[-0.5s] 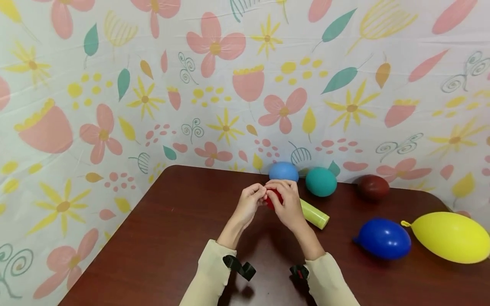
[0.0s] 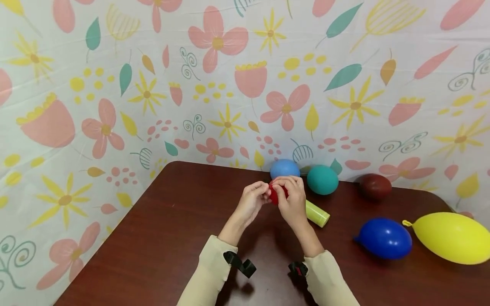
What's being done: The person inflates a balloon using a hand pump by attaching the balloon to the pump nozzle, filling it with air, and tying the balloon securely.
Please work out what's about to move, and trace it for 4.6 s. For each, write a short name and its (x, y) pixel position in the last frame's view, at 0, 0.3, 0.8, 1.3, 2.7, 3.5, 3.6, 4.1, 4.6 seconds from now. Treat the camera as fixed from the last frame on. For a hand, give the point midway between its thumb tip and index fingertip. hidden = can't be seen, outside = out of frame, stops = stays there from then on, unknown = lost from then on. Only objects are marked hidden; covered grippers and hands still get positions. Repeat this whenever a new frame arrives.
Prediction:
red balloon: (278, 193) (280, 194) (282, 205) (277, 212) (277, 208) (276, 212) (276, 211) (272, 214) (285, 215)
left hand: (277, 188) (283, 193) (283, 193) (280, 193) (276, 189) (278, 199) (277, 198) (276, 200) (286, 200)
right hand: (282, 185) (287, 184) (284, 186) (280, 190) (277, 189) (276, 197) (276, 196) (278, 200) (288, 200)

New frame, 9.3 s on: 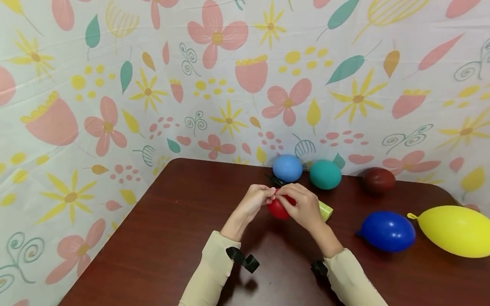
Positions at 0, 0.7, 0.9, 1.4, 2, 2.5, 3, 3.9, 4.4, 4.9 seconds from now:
red balloon: (279, 207) (287, 186) (286, 184) (282, 192) (285, 192) (281, 182) (281, 207) (282, 218) (286, 226) (290, 233)
left hand: (283, 193) (288, 192) (288, 192) (284, 192) (290, 193) (290, 190) (295, 190) (299, 201) (305, 207) (310, 214)
right hand: (284, 196) (302, 188) (299, 188) (284, 195) (293, 190) (298, 186) (293, 187) (301, 183) (313, 178) (329, 175)

